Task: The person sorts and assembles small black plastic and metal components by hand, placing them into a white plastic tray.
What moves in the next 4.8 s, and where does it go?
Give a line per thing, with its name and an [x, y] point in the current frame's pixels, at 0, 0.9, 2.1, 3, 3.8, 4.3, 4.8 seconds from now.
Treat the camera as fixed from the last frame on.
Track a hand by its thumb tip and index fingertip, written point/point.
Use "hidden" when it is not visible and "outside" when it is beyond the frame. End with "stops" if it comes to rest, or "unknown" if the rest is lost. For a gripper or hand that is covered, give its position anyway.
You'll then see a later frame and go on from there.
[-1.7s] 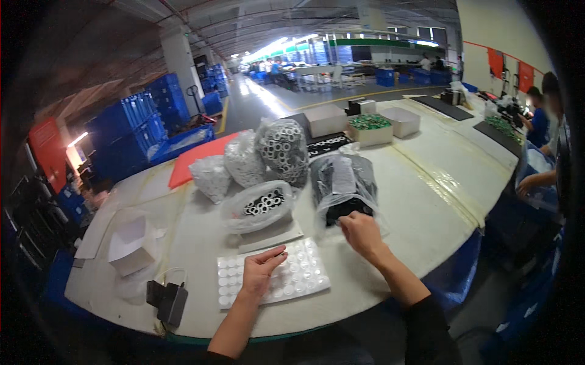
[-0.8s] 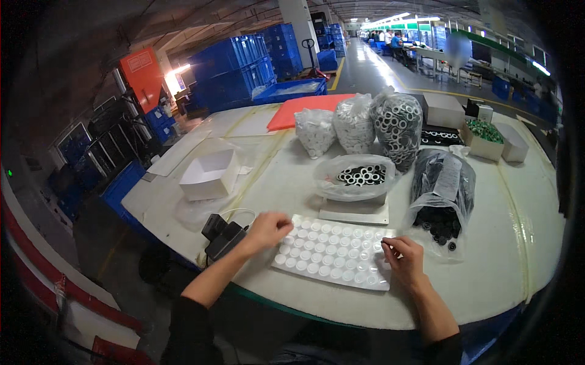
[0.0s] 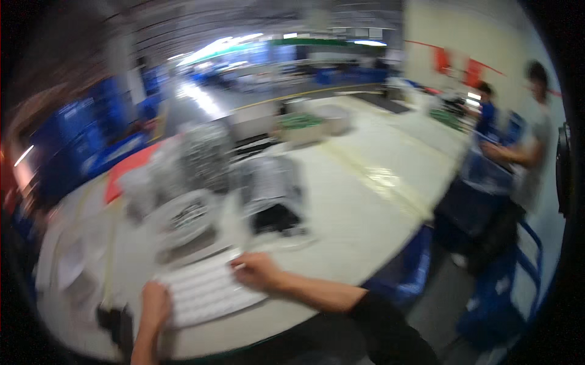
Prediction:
small black round cap: [238, 266] [227, 255] [221, 265] [234, 270] [232, 272] [228, 275] [227, 279]
white adhesive ring: hidden [182, 268] [220, 266] [234, 270] [232, 272] [229, 275] [227, 279]
left hand: [168, 296]/[164, 298] [178, 271]/[177, 269] [220, 269]/[218, 269] [227, 270]/[230, 266] [230, 275]/[229, 270] [224, 275]/[226, 273] [222, 276]/[224, 278]
right hand: [238, 271]/[233, 264] [228, 258]/[225, 255] [228, 269]/[224, 264] [238, 269]/[235, 268] [237, 269]/[237, 268] [235, 278]/[235, 273] [232, 278]/[233, 278]

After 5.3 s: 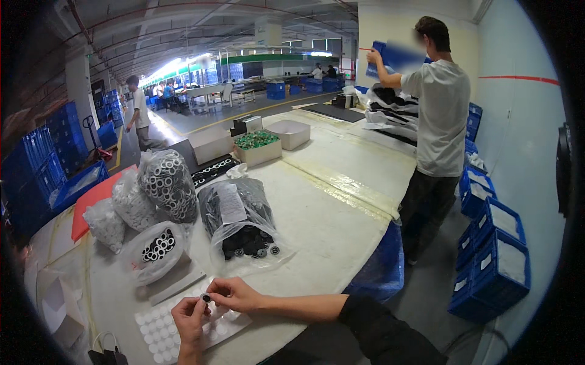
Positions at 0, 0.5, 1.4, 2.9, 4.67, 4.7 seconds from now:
small black round cap: [206, 298] [210, 302] [201, 303] [213, 308] [203, 302] [204, 302]
white adhesive ring: [206, 298] [210, 302] hidden [213, 308] hidden hidden
right hand: [210, 297]/[209, 295] [217, 302]/[216, 303] [210, 300]/[211, 300] [217, 306]/[218, 304] [208, 300]/[215, 299] [208, 300]/[216, 299]

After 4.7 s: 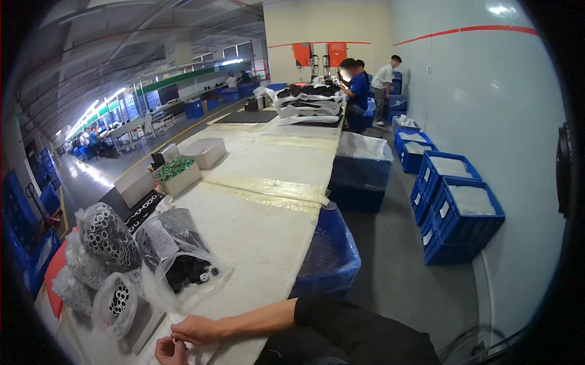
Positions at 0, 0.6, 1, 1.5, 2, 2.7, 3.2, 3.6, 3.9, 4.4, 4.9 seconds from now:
small black round cap: hidden hidden hidden hidden hidden hidden hidden hidden [186, 287] [162, 313] [160, 320]
left hand: [180, 343]/[180, 335] [182, 334]/[182, 333] [124, 299]/[121, 298] [154, 349]/[149, 344] outside/[383, 349] [176, 347]/[173, 342] [162, 350]/[158, 346] [131, 364]/[129, 363] outside [188, 341]/[186, 335] [166, 355]/[164, 353]
right hand: [175, 337]/[181, 334] [185, 331]/[187, 332] [178, 335]/[181, 335] [186, 331]/[191, 333] [173, 326]/[181, 325] [173, 331]/[183, 331] [198, 299]/[196, 296] [221, 273]/[222, 273] [195, 291]/[194, 290] [166, 316]/[163, 312] [170, 321]/[173, 321]

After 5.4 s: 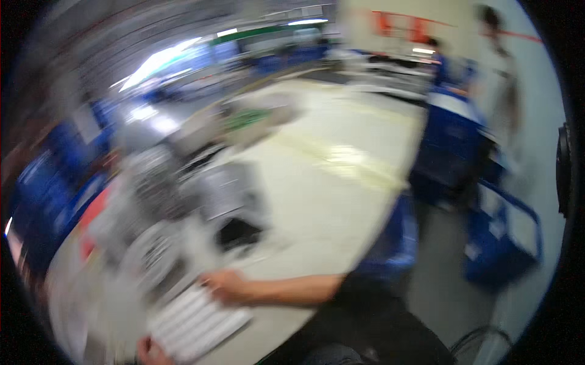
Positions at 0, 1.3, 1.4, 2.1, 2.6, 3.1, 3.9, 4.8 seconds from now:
small black round cap: hidden [218, 299] [219, 297] [213, 291] [206, 290] [216, 288] [209, 291] [206, 297]
white adhesive ring: hidden hidden hidden hidden hidden hidden [155, 316] [207, 297]
left hand: [156, 340]/[154, 339] [167, 323]/[165, 323] [168, 321]/[166, 323] [160, 323]/[161, 327] [162, 321]/[157, 317] [167, 320]/[166, 321] [149, 318]/[151, 317] [203, 297]/[201, 296]
right hand: [214, 293]/[204, 283] [222, 297]/[219, 295] [223, 295]/[221, 295] [222, 295]/[214, 292] [210, 292]/[208, 288] [222, 287]/[219, 285] [213, 288]/[207, 288] [213, 296]/[207, 293]

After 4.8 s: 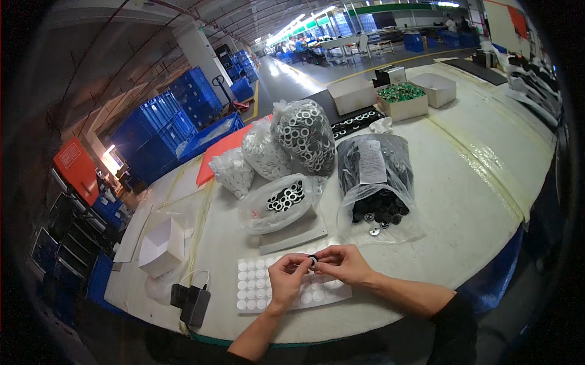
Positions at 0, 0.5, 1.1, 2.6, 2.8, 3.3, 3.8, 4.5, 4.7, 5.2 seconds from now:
small black round cap: [312, 261] [316, 267] [332, 268] [319, 273] [319, 269] [314, 264] hidden hidden hidden hidden
small black round cap: hidden hidden hidden hidden hidden hidden hidden [347, 230] [342, 241] [322, 270]
white adhesive ring: [313, 261] [318, 268] [332, 268] [319, 273] [319, 270] [314, 264] hidden hidden hidden hidden
left hand: [309, 260]/[307, 258] [310, 269]/[309, 262] [320, 271]/[323, 264] [315, 274]/[318, 269] [313, 269]/[316, 265] [306, 262]/[309, 260] [316, 263]/[318, 261] [287, 211]/[285, 211] [276, 194]/[271, 192] [246, 309]/[245, 305]
right hand: [319, 262]/[314, 257] [322, 265]/[321, 262] [334, 267]/[333, 265] [322, 270]/[327, 266] [319, 261]/[323, 268] [320, 258]/[320, 265] [328, 256]/[329, 259] [354, 230]/[355, 226] [347, 242]/[343, 236] [327, 272]/[322, 266]

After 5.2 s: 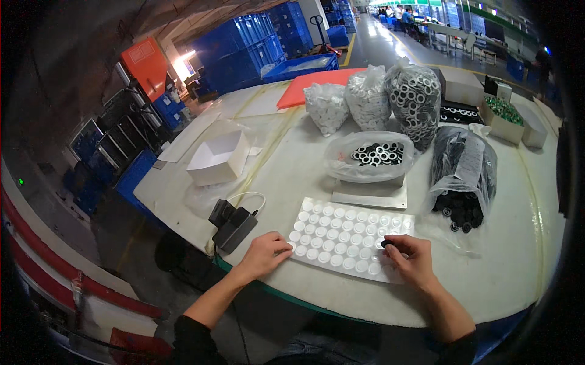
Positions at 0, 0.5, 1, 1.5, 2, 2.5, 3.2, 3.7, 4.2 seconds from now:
small black round cap: [385, 244] [384, 242] [388, 238] [383, 232] [385, 241] [387, 240] [389, 239] [391, 238] hidden
white adhesive ring: hidden hidden [304, 225] [383, 236] [386, 240] [387, 240] [389, 239] [391, 238] hidden
left hand: [289, 253]/[290, 248] [290, 251]/[286, 249] [295, 219]/[297, 220] [380, 233]/[381, 230] [382, 236]/[383, 230] [384, 238]/[387, 232] stops
right hand: [389, 248]/[386, 239] [389, 246]/[386, 238] [395, 238]/[390, 234] [390, 240]/[388, 230] [392, 241]/[391, 238] [391, 241]/[392, 239] [393, 235]/[394, 238] [393, 231]/[393, 236] [430, 215]/[435, 220]

